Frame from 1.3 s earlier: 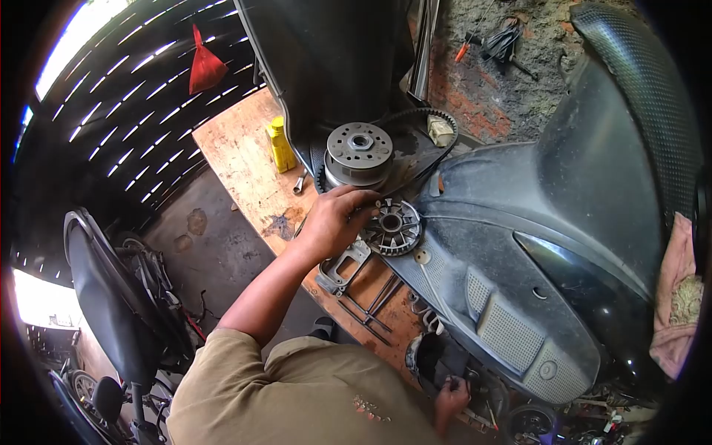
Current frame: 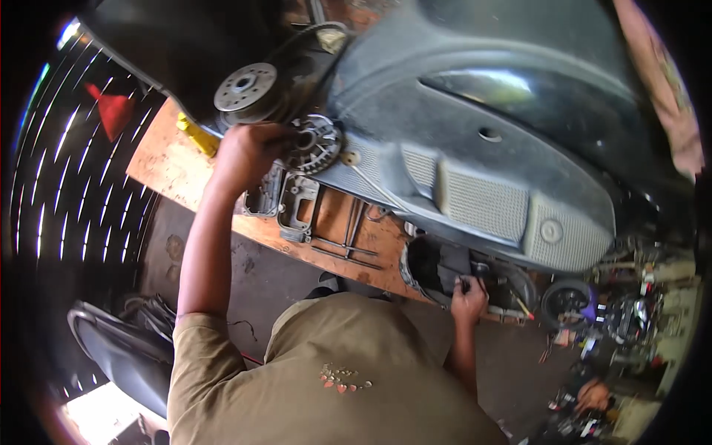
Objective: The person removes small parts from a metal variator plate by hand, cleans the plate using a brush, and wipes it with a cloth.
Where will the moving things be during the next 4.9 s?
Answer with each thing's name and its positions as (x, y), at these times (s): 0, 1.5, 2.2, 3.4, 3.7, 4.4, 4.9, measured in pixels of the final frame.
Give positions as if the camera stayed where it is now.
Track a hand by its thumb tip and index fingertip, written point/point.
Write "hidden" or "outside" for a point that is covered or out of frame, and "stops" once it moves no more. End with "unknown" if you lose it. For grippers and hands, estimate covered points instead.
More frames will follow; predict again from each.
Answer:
dark grey cloth: (454, 265) (468, 276) (473, 277) (463, 289) (463, 287) (460, 280) (469, 292)
small roller weight: hidden hidden hidden (465, 279) (462, 274) (466, 288) (470, 298)
left hand: (283, 145)/(289, 133) (479, 230)/(473, 225) (466, 224)/(458, 224) (463, 292)/(457, 278) (460, 288)/(459, 273) (454, 298)/(457, 282) (462, 309)/(465, 292)
right hand: (458, 281)/(463, 280) (467, 301)/(466, 290) (470, 300)/(469, 293) (469, 270)/(455, 270) (466, 275)/(451, 269) (457, 289)/(447, 280) (474, 297)/(464, 292)

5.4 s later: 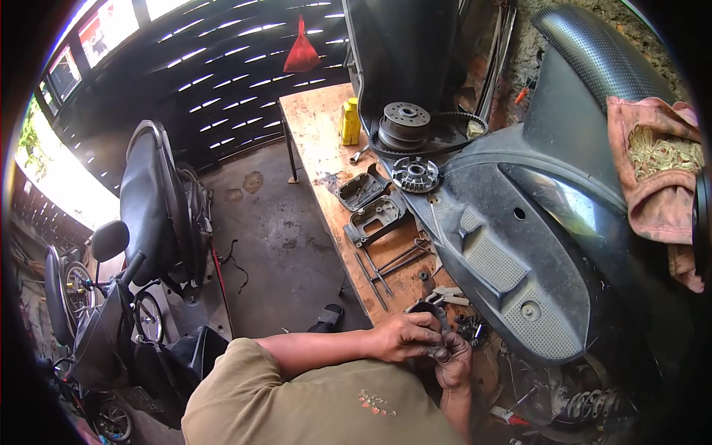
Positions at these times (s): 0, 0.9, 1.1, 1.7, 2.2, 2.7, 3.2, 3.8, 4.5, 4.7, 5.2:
dark grey cloth: (439, 347) (439, 344) (436, 344) (426, 336) (425, 339) (420, 345) (423, 342) (425, 330) (422, 341) (418, 343) (430, 342)
small roller weight: (437, 346) (436, 337) (431, 330) (416, 308) (418, 320) (418, 326) (424, 326) (423, 327) (423, 328) (422, 328) (381, 206)
left hand: (429, 353)/(443, 341) (424, 338)/(436, 329) (425, 340)/(435, 332) (419, 312)/(421, 301) (423, 326)/(414, 319) (419, 332)/(414, 318) (418, 333)/(425, 319) (413, 329)/(419, 313) (415, 331)/(427, 318) (417, 332)/(423, 320) (382, 208)/(380, 193)
right hand: (440, 351)/(439, 344) (438, 338)/(437, 334) (437, 339)/(433, 333) (443, 324)/(433, 318) (442, 323)/(434, 314) (429, 328)/(423, 321) (430, 325)/(424, 322) (438, 325)/(435, 314) (430, 327)/(424, 327) (431, 322)/(422, 327) (454, 341)/(447, 350)

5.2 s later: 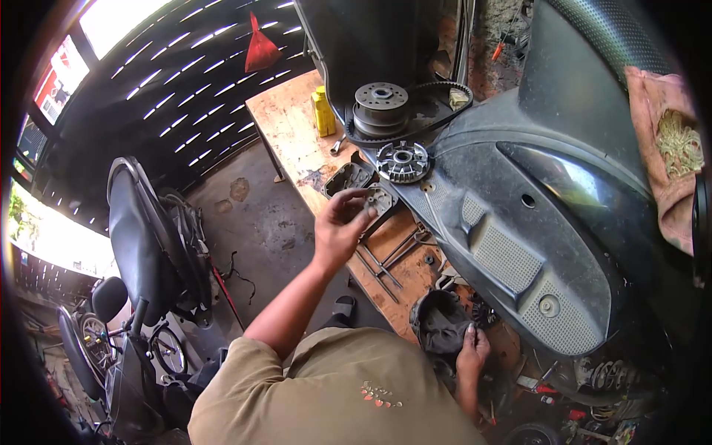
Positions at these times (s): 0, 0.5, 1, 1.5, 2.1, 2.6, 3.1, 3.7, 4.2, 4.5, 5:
small roller weight: (370, 205) (391, 151) (391, 157) (391, 158) (391, 155) (391, 155) (391, 155) hidden hidden hidden hidden
left hand: (372, 210)/(367, 193) (386, 149)/(380, 142) (383, 158)/(389, 150) (379, 157)/(384, 150) (374, 153)/(380, 146) (376, 234)/(381, 224) (391, 295)/(400, 292) (447, 352)/(458, 334) (450, 367)/(461, 351) stops
right hand: (471, 328)/(465, 337) (456, 337)/(456, 340) (451, 333)/(453, 334) (451, 333)/(455, 335) (450, 332)/(453, 334) (449, 331)/(452, 334) (448, 332)/(452, 336) (479, 363)/(482, 360) (488, 366)/(490, 363) (501, 347)/(505, 342) (490, 360)/(493, 358)

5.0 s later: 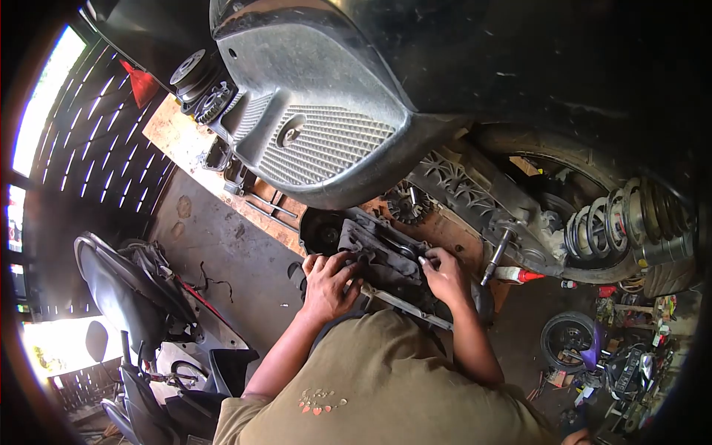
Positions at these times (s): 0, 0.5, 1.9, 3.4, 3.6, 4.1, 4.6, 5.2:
left hand: (359, 283)/(362, 264) (356, 289)/(358, 272) (343, 297)/(350, 278) stops
right hand: (423, 259)/(430, 256) (406, 271)/(416, 253) (426, 243)/(433, 235) (433, 218)/(439, 207) (434, 218)/(441, 207) (423, 218)/(437, 204) (395, 213)/(405, 206) (410, 213)/(415, 201)

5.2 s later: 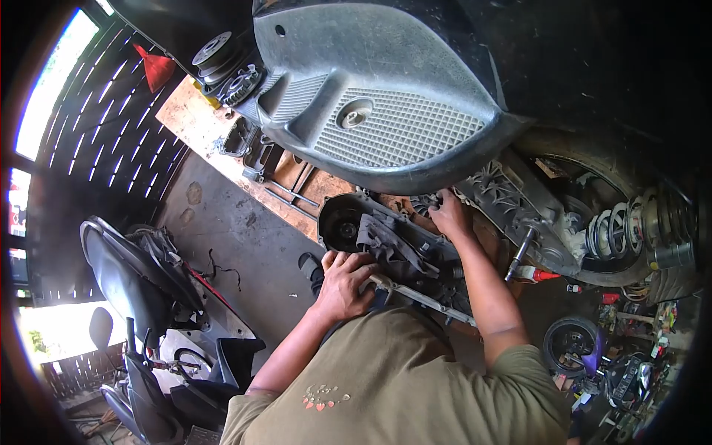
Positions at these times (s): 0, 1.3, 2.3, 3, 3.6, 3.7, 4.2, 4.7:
round metal variator ramp plate: hidden (353, 245) (362, 272) (372, 275) (363, 269) (354, 268) (296, 243) (245, 237)
small plastic slide pieces: hidden hidden (394, 237) (404, 247) (410, 246) (405, 256) (334, 243) (266, 228)
left hand: (370, 289)/(379, 268) (327, 239)/(349, 222) (343, 243)/(364, 252) (350, 253)/(376, 255) (345, 258)/(363, 247) (337, 258)/(354, 247) (291, 240)/(294, 225) (244, 236)/(250, 202)
right hand: (433, 207)/(439, 196) (406, 208)/(401, 199) (388, 245)/(390, 230) (398, 255)/(403, 238) (415, 247)/(407, 233) (409, 247)/(400, 241) (342, 241)/(345, 245) (251, 224)/(259, 222)

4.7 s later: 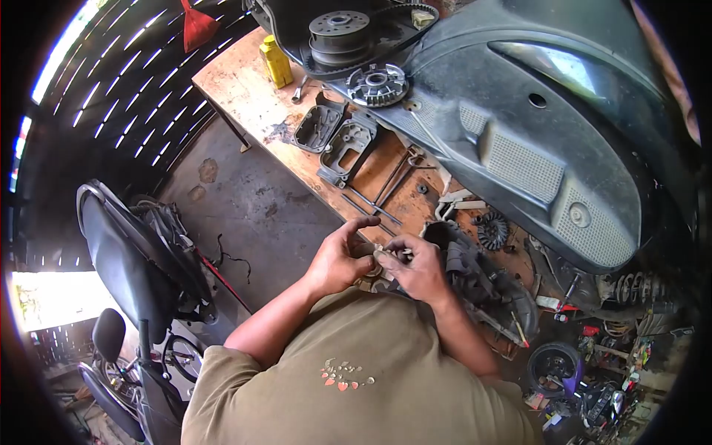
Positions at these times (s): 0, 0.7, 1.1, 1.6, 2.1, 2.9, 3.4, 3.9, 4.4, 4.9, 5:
round metal variator ramp plate: (370, 260) (331, 238) (318, 243) (337, 240) (409, 245) (470, 292) (473, 307) (469, 297) (452, 308) (441, 300) (449, 307)
paintbrush with red-tipped handle: (518, 329) (518, 329) (518, 329) (518, 329) (520, 320) (523, 300) (548, 302) (517, 317) (499, 322) (506, 297) (491, 314)
small plastic slide pieces: (398, 255) (381, 187) (367, 174) (380, 178) stops
left hand: (374, 261)/(376, 221) (326, 229)/(336, 218) (310, 236)/(317, 227) (325, 235)/(327, 224) (384, 220)/(410, 219) (445, 278)/(476, 273) (455, 283)/(492, 283) (457, 273)/(486, 273) (442, 284)/(462, 281) (420, 284)/(450, 279) (431, 295)/(460, 284)
right hand: (388, 250)/(388, 247) (378, 186)/(385, 186) (370, 183)/(366, 177) (372, 236)/(374, 221) (529, 321)/(537, 318) (534, 304)/(537, 303) (553, 297)/(546, 300) (516, 321)/(516, 311) (496, 330)/(497, 326) (506, 303)/(511, 296) (497, 328)/(500, 315)

